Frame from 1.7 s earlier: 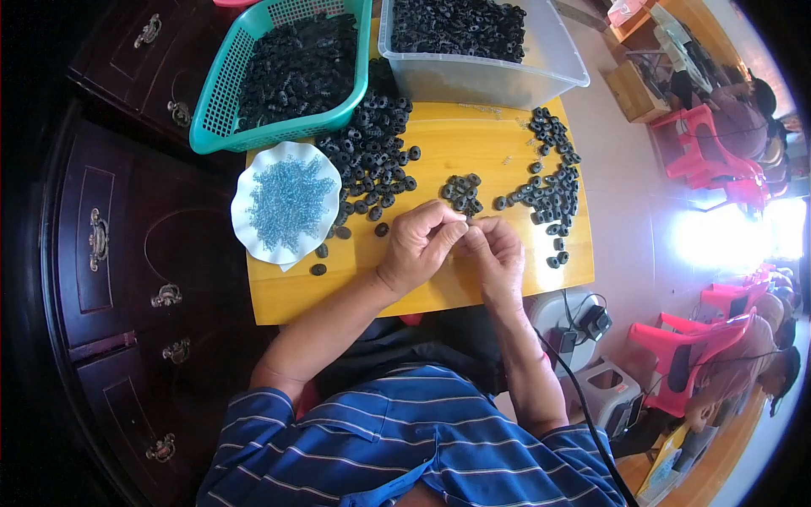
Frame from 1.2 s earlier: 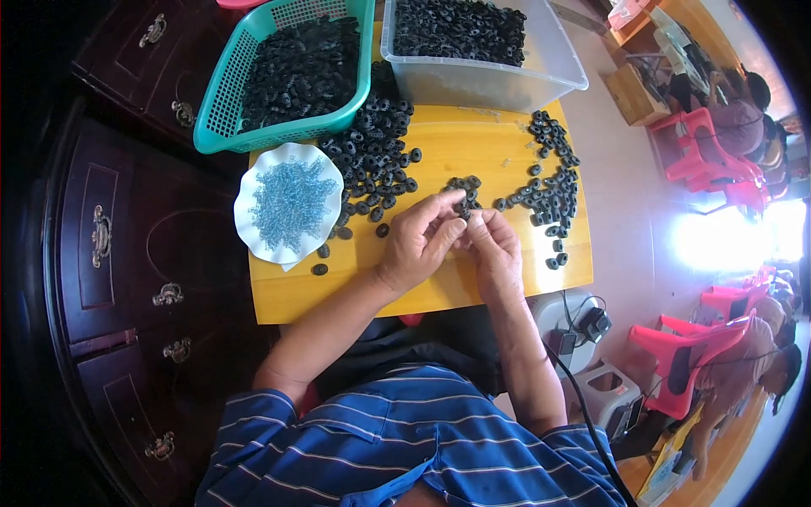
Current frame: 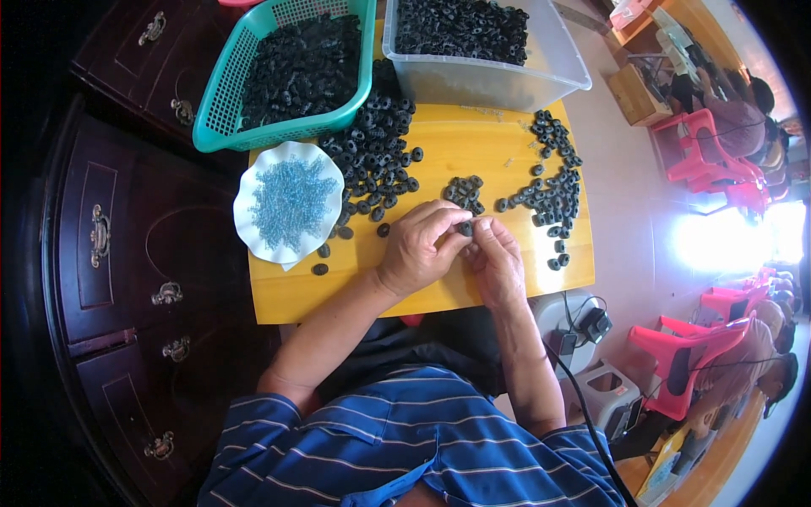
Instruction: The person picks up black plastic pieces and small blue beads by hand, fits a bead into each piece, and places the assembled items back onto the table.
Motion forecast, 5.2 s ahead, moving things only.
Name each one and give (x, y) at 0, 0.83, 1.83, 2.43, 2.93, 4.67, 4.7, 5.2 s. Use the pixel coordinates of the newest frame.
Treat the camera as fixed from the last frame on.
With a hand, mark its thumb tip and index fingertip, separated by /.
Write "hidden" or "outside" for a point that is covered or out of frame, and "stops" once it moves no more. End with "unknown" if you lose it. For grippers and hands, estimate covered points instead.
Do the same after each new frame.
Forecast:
black oval plastic piece: (465, 228) (511, 184) hidden hidden hidden hidden hidden hidden
black oval plastic piece: hidden hidden hidden hidden hidden (519, 202) (520, 201) (494, 221)
left hand: (463, 234)/(467, 217) (470, 234)/(459, 236) (484, 253)/(470, 252) (484, 254)/(463, 256) (474, 251)/(459, 257) (463, 224)/(462, 223) stops
right hand: (485, 219)/(469, 225) (519, 185)/(509, 186) (450, 119)/(447, 130) (527, 166)/(529, 154) (499, 158)/(502, 156) (524, 209)/(527, 197) (525, 209)/(528, 197) (498, 224)/(492, 215)

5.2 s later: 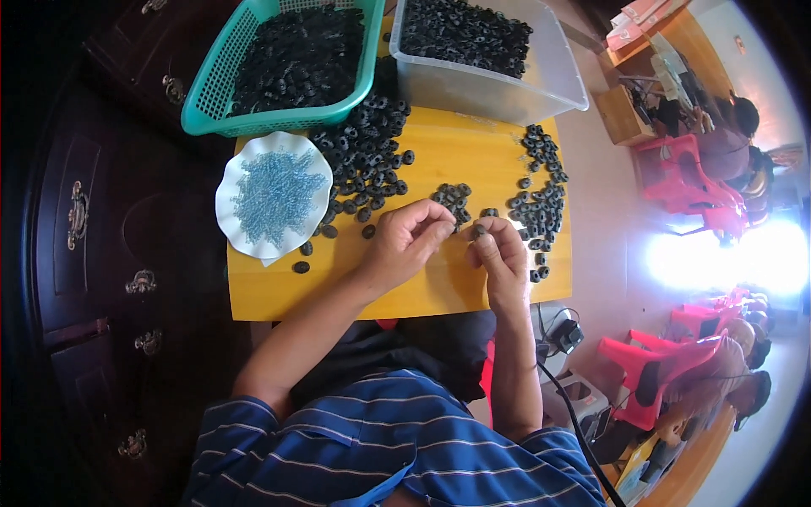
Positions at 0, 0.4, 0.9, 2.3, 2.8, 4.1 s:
black oval plastic piece: (479, 231) (463, 236) (470, 235) (490, 261) (503, 254) (433, 359)
left hand: (448, 226)/(449, 226) (450, 226)/(451, 228) (452, 229)/(449, 230) (483, 225)/(491, 208) (490, 212)/(489, 205) (423, 359)/(425, 353)
right hand: (483, 234)/(478, 225) (471, 236)/(458, 226) (483, 232)/(473, 229) (503, 258)/(490, 248) (514, 257)/(502, 243) (443, 359)/(432, 351)

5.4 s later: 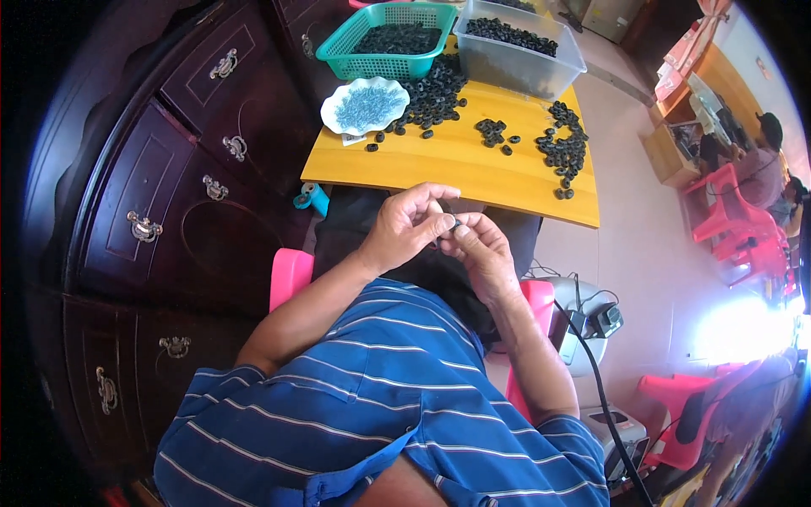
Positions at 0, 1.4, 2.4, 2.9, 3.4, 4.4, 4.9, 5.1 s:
black oval plastic piece: (455, 224) (448, 226) (444, 230) (438, 218) hidden hidden hidden hidden
left hand: (451, 220)/(455, 202) (450, 234)/(452, 216) (447, 238)/(454, 219) (436, 229)/(440, 211) (389, 42)/(386, 23) (553, 153)/(556, 126) (541, 151)/(543, 125) (528, 154)/(531, 126)
right hand: (463, 226)/(455, 221) (466, 223)/(452, 223) (457, 229)/(450, 233) (464, 222)/(456, 222) (463, 220)/(457, 223) (450, 216)/(443, 219) stops

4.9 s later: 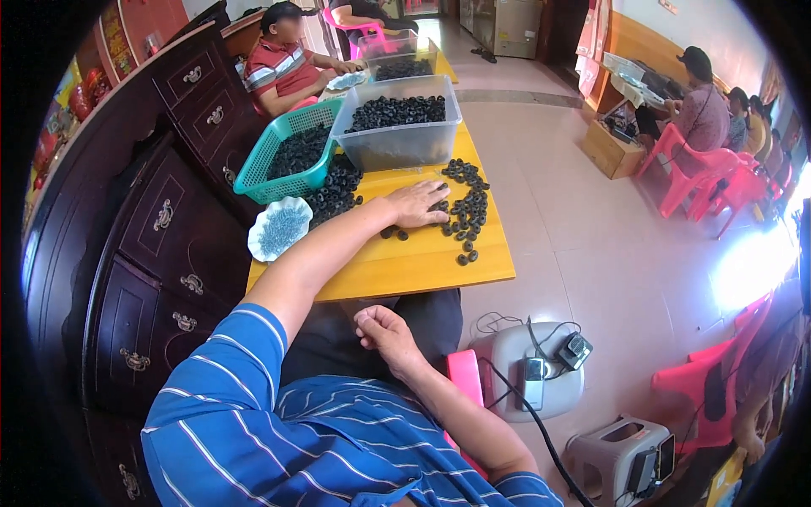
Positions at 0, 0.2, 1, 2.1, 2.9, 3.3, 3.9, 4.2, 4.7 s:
left hand: (446, 218)/(446, 189) (433, 226)/(434, 195) (427, 261)/(425, 227) (414, 283)/(416, 258) (381, 296)/(378, 293) (371, 290)/(369, 285) (365, 322)/(362, 319) (362, 326)/(361, 323) (349, 314)/(349, 314)
right hand: (360, 316)/(356, 320) (362, 316)/(357, 320) (367, 313)/(364, 317) (372, 313)/(369, 316) (381, 309)/(380, 314) (383, 307)/(380, 312) (381, 309)/(371, 319) (375, 314)/(370, 322) (380, 308)/(377, 309)

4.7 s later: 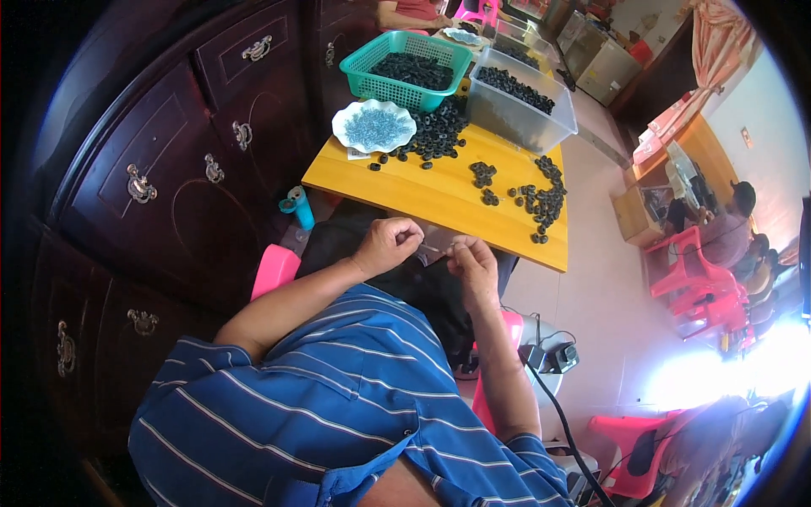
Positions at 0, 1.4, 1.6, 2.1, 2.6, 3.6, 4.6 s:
black oval plastic piece: hidden hidden hidden (479, 211) (460, 217) (460, 216) (489, 188)
small metal spring: (432, 248) (432, 247) (432, 247) (454, 229) hidden hidden hidden
left hand: (420, 236)/(418, 237) (420, 248)/(418, 246) (419, 248)/(417, 247) (443, 221)/(445, 219) (454, 212)/(457, 210) (458, 195)/(461, 190) (482, 191)/(489, 185)
right hand: (459, 243)/(454, 243) (495, 206)/(503, 204) (496, 208)/(507, 206) (487, 209)/(481, 207) (469, 217)/(459, 214) (469, 218)/(461, 215) (496, 191)/(489, 187)

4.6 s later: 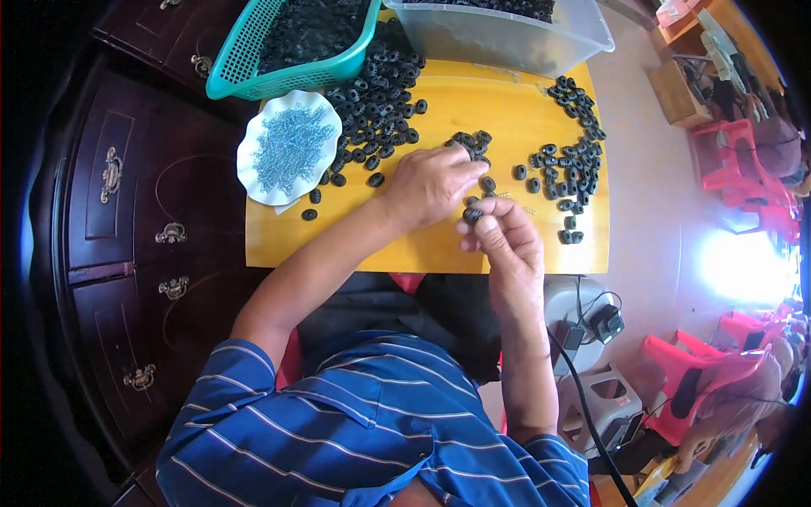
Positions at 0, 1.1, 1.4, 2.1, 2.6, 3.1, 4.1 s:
black oval plastic piece: (473, 215) (495, 202) (483, 207) stops
small black plastic insert: hidden hidden (467, 190) (475, 199) (476, 203) (476, 205) hidden
left hand: (471, 181)/(481, 169) (462, 170)/(464, 171) (460, 181)/(465, 180) (465, 195)/(470, 191) (467, 199)/(473, 197) (471, 205)/(471, 200) (476, 201)/(475, 202)
right hand: (485, 221)/(474, 210) (506, 207)/(501, 195) (492, 210)/(487, 200) (495, 212)/(487, 202) (495, 210)/(487, 204) (490, 215)/(487, 210) (489, 212)/(489, 210)

